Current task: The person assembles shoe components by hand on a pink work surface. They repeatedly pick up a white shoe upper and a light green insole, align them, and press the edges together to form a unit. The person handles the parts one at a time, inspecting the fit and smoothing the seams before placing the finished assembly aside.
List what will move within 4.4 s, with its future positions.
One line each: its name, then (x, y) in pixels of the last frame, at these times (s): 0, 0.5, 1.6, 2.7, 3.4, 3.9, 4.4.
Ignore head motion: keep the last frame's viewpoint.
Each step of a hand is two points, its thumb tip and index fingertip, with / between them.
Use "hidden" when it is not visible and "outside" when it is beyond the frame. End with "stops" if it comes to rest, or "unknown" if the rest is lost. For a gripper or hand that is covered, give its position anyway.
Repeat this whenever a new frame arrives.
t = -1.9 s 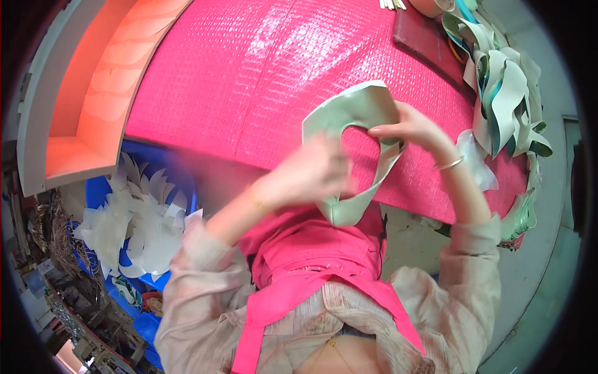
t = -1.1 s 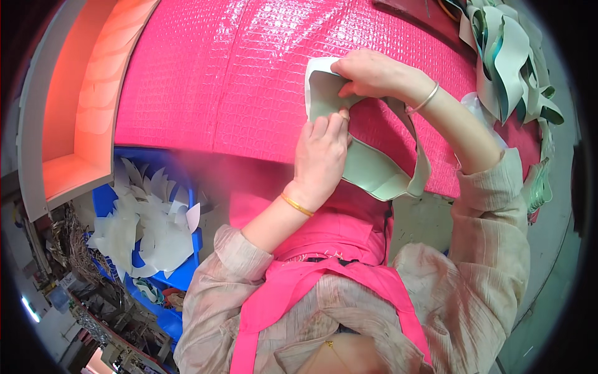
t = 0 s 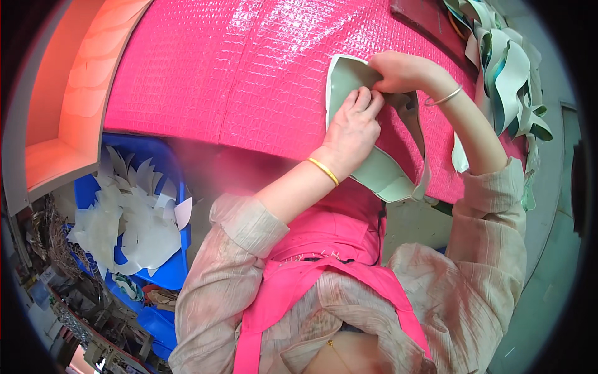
light green shoe upper: (374, 145) (381, 133) (369, 144) (375, 150) (378, 155) (371, 151) (373, 153)
left hand: (375, 125)/(373, 111) (378, 118)/(375, 113) (405, 90)/(404, 80) (372, 123)/(379, 103) (375, 125)/(385, 108) (379, 123)/(390, 106) (379, 125)/(391, 108)
right hand: (380, 90)/(380, 81) (404, 103)/(406, 93) (394, 115)/(396, 96) (392, 94)/(405, 93) (401, 110)/(411, 103) (402, 116)/(410, 104) (405, 120)/(412, 105)

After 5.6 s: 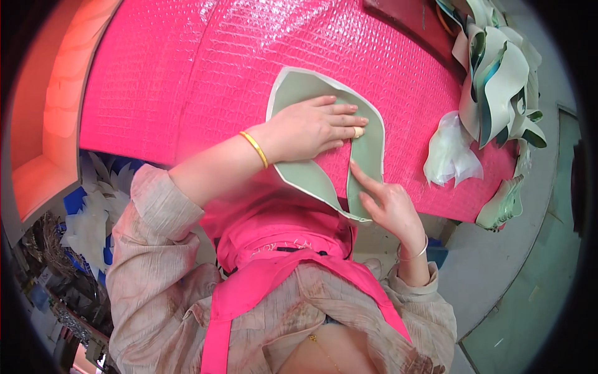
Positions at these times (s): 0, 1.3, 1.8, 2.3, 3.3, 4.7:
light green shoe upper: (322, 164) (330, 129) (321, 122) (310, 58) (293, 36) (284, 57)
left hand: (337, 147)/(361, 131) (263, 163)/(267, 146) (271, 154)/(281, 136) (321, 136)/(330, 115) (247, 31)/(262, 43) (281, 7)/(284, 23)
right hand: (367, 196)/(355, 165) (383, 135)/(379, 109) (372, 135)/(360, 108) (363, 57)/(357, 35) (265, 117)/(286, 118) (294, 205)/(301, 186)

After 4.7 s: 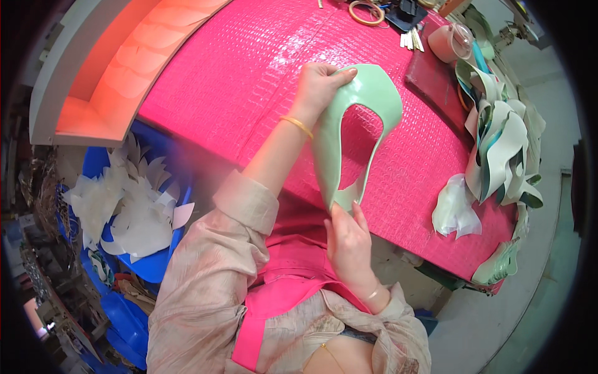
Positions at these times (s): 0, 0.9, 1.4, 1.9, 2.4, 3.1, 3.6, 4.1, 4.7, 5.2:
light green shoe upper: (350, 105) (386, 157) (412, 171) (379, 82) (382, 89) (366, 144) (375, 136) (537, 263) (511, 254) hidden
white shoe upper with teal lining: (505, 148) (505, 148) (505, 148) (505, 148) (505, 148) (505, 148) (505, 148) (505, 148) (505, 148) (519, 175)
left hand: (354, 69)/(352, 81) (364, 182)/(356, 189) (348, 246)/(360, 224) outside outside (347, 168)/(365, 150) (313, 152)/(331, 148) (347, 192)/(358, 185) (485, 134)/(492, 126) (508, 132)/(509, 118)
right hand: (330, 220)/(340, 204) (407, 120)/(398, 127) (458, 124)/(412, 121) (396, 168)/(393, 155) (399, 176)/(393, 162) (392, 202)/(394, 178) (415, 200)/(414, 185) (524, 254)/(526, 257) (515, 247)/(517, 244) (541, 169)/(538, 158)

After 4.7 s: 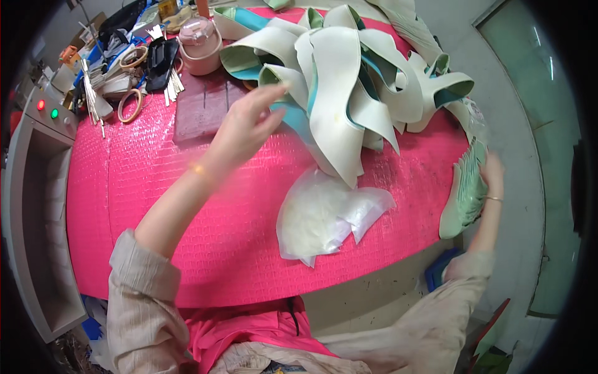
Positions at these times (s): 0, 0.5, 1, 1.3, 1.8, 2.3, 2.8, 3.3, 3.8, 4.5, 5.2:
white shoe upper with teal lining: (333, 98) (377, 107) (506, 213) (299, 231) (159, 245) (154, 255) stops
stack of translucent white sheets: (325, 215) (325, 215) (325, 215) (325, 215) (325, 215) (312, 230) (286, 251) (309, 253) (299, 254) (303, 245) (307, 238)
left hand: (282, 109)/(290, 87) (333, 62)/(329, 43) (315, 50)/(284, 42) (247, 119)/(300, 149) (147, 204)/(142, 181) (282, 233)/(287, 215) (241, 243)/(251, 225) (251, 214)/(247, 207) (295, 231)/(297, 212) (306, 250)/(324, 244) (247, 309)/(266, 272)
right hand: (477, 158)/(478, 150) (409, 60)/(399, 48) (549, 191)/(548, 170) (395, 288)/(384, 266) (349, 186)/(338, 166) (339, 183)/(324, 156) (369, 156)/(374, 124) (371, 263)/(370, 246) (341, 292)/(348, 277) (333, 291)/(334, 286) (316, 293)/(311, 284)

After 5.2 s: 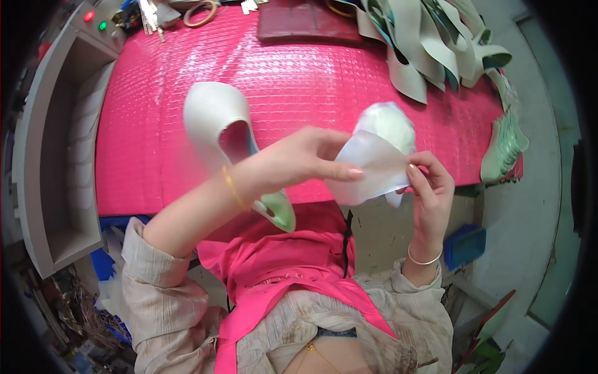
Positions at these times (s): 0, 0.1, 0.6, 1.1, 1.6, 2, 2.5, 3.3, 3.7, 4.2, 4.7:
white shoe upper with teal lining: (224, 136) (224, 136) (219, 177) (200, 199) (203, 198) (205, 198) (203, 202) (217, 186) (209, 185) (194, 134) (176, 111)
stack of translucent white sheets: (386, 131) (386, 131) (386, 131) (386, 131) (386, 131) (386, 131) (386, 131) (398, 152) (450, 149) (431, 156) (431, 156)
thin white toe reinforcement sheet: (369, 168) (344, 160) (239, 120) (195, 166) (197, 166) (198, 167) (193, 161) (206, 160) (195, 161) (196, 85) (185, 69)
left hand: (359, 169)/(367, 143) (327, 165)/(329, 160) (202, 156)/(201, 138) (175, 177)/(186, 182) (180, 176)/(182, 191) (184, 187)/(172, 184) (193, 197)/(192, 173) (209, 175)/(206, 153) (172, 151)/(166, 136) (111, 132)/(106, 125) (94, 200)/(92, 196)
right hand: (412, 169)/(407, 160) (389, 153)/(382, 142) (237, 103)/(230, 118) (192, 154)/(200, 156) (198, 148)/(211, 150) (196, 152)/(212, 146) (220, 193)/(202, 166) (409, 127)/(420, 120) (465, 119)/(468, 106) (194, 71)/(194, 65) (210, 49)/(204, 46)

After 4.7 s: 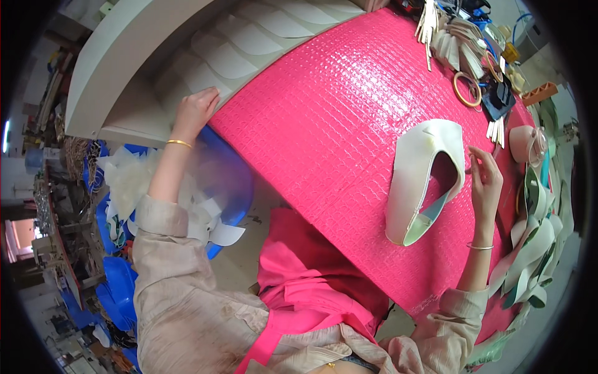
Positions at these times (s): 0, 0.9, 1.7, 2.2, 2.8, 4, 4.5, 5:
white shoe upper with teal lining: (420, 178) (420, 178) (420, 178) (420, 178) (489, 192) (487, 224) (489, 220) (492, 212)
white curved heel stiffener: (192, 86) (186, 86) (196, 132) (465, 303) (530, 271) (540, 254) (537, 252) (536, 246)
left hand: (216, 97)/(216, 91) (219, 94)/(216, 90) (185, 126)/(183, 118) (378, 313)/(411, 308) (490, 235)/(482, 234) (564, 205)/(549, 207) (560, 201)/(544, 205) (524, 224)/(537, 207)
right hand: (472, 158)/(471, 147) (462, 188)/(460, 173) (263, 106)/(227, 142) (480, 258)/(481, 232) (513, 270)/(536, 253) (508, 264)/(526, 239) (501, 254)/(515, 249) (514, 260)/(514, 238)

